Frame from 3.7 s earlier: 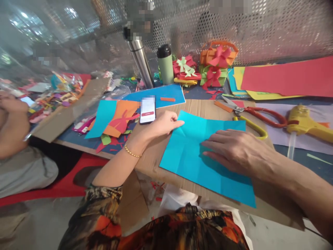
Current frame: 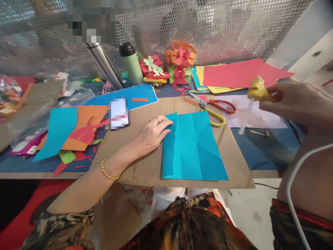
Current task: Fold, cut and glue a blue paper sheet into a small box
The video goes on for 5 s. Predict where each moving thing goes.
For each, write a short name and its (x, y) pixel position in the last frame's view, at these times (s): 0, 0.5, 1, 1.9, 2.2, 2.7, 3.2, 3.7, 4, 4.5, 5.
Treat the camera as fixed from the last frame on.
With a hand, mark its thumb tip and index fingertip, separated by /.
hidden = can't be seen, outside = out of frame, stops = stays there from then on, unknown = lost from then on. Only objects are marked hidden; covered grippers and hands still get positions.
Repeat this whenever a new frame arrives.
yellow hot glue gun: (259, 91) (228, 96) (205, 107) (198, 109) (198, 109) (198, 110) (196, 109) (197, 110) (198, 110) (200, 111) (218, 96)
left hand: (169, 129)/(173, 125) (164, 127)/(171, 121) (163, 126)/(169, 123) (161, 125)/(170, 117) (161, 125)/(169, 117) (161, 125)/(169, 117) (161, 126)/(169, 117) (162, 125)/(169, 117) (162, 125)/(169, 117) (163, 126)/(171, 119) (164, 125)/(174, 121)
right hand: (258, 106)/(263, 103) (220, 104)/(217, 103) (200, 116)/(204, 124) (195, 118)/(204, 124) (195, 118)/(207, 122) (195, 119)/(210, 121) (194, 117)/(205, 119) (193, 118)/(203, 122) (194, 119)/(207, 121) (196, 120)/(211, 123) (208, 103)/(219, 118)

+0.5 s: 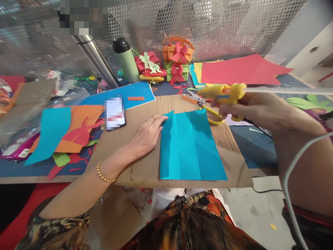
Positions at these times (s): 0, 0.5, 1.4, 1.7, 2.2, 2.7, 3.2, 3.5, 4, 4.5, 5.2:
yellow hot glue gun: (226, 94) (203, 105) (195, 108) (195, 108) (196, 108) (194, 107) (194, 108) (196, 109) (197, 110) (215, 94) (211, 97)
right hand: (219, 102)/(216, 101) (198, 114)/(202, 123) (193, 116)/(202, 122) (193, 116)/(205, 120) (193, 118)/(208, 120) (192, 116)/(203, 118) (191, 117)/(202, 121) (192, 118)/(205, 119) (194, 119)/(209, 122) (207, 101)/(217, 116) (206, 107)/(211, 116)

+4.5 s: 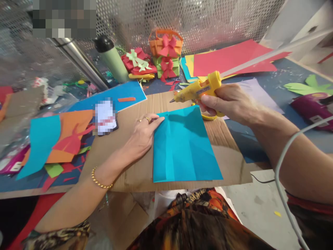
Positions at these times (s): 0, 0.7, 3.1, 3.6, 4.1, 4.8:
yellow hot glue gun: (202, 89) (199, 93) (205, 95) (204, 98) (197, 99) (187, 102)
left hand: (154, 125)/(165, 120) (157, 127)/(165, 121) (164, 132)/(163, 124) (163, 132)/(164, 124) stops
right hand: (195, 97)/(210, 112) (196, 104)/(203, 112) (202, 105)/(214, 112) (199, 106)/(215, 111) unknown

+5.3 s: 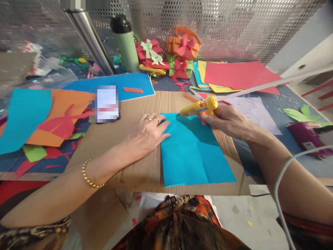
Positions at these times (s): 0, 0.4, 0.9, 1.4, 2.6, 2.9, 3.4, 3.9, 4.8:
creased turquoise-blue paper sheet: (193, 149) (193, 149) (193, 150) (193, 150) (193, 149) (193, 149) (192, 147) (193, 148) (182, 150)
yellow hot glue gun: (201, 106) (202, 107) (202, 107) (202, 107) (202, 108) (202, 109) (230, 89) (227, 93) (199, 103)
right hand: (198, 115)/(205, 124) (198, 116)/(206, 124) (199, 115)/(206, 122) (198, 115)/(207, 121) (199, 116)/(212, 120) (199, 117)/(212, 121) (217, 99)/(218, 113) (212, 101)/(213, 115) (193, 112)/(195, 123)

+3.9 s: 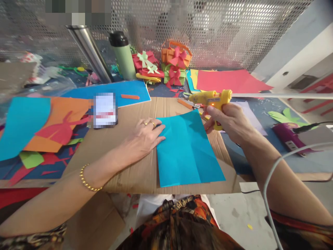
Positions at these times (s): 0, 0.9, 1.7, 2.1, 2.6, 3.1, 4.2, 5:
creased turquoise-blue paper sheet: (187, 150) (177, 152) (180, 152) (180, 154) (175, 151) stops
yellow hot glue gun: (214, 99) (190, 108) (195, 102) (194, 104) (226, 90) (244, 112) (239, 117) (239, 117)
left hand: (163, 135)/(165, 128) (165, 137)/(165, 128) (164, 137)/(164, 129) (176, 141)/(194, 130) (174, 141)/(181, 138) (171, 141)/(180, 138) (173, 143)/(179, 139) (171, 146)/(179, 139)
right hand: (202, 107)/(205, 119) (185, 117)/(189, 126) (189, 110)/(186, 111) (187, 110)/(185, 113) (218, 105)/(219, 106) (237, 117)/(239, 116) (179, 126)/(174, 127) (193, 114)/(180, 115)

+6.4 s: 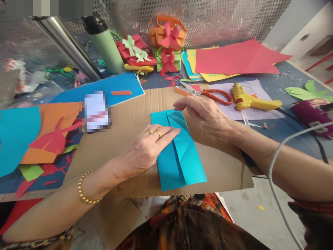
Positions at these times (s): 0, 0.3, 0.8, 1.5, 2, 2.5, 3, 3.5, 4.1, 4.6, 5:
left hand: (164, 140)/(179, 131) (156, 132)/(176, 118) (159, 128)/(172, 124) (163, 130)/(171, 126) (163, 130)/(171, 127) (162, 122)/(171, 120) (161, 121)/(171, 122) (162, 120)/(171, 124) (164, 122)/(170, 126) (156, 119)/(169, 116) (163, 121)/(172, 123)
right hand: (190, 109)/(176, 110) (190, 110)/(177, 109) (188, 115)/(174, 122) (170, 123)/(166, 117) (179, 116)/(171, 117) (184, 122)/(172, 127) (189, 131)/(181, 138) (182, 182)/(177, 147) (188, 165)/(173, 151) (195, 162)/(178, 151) (202, 157)/(189, 150)

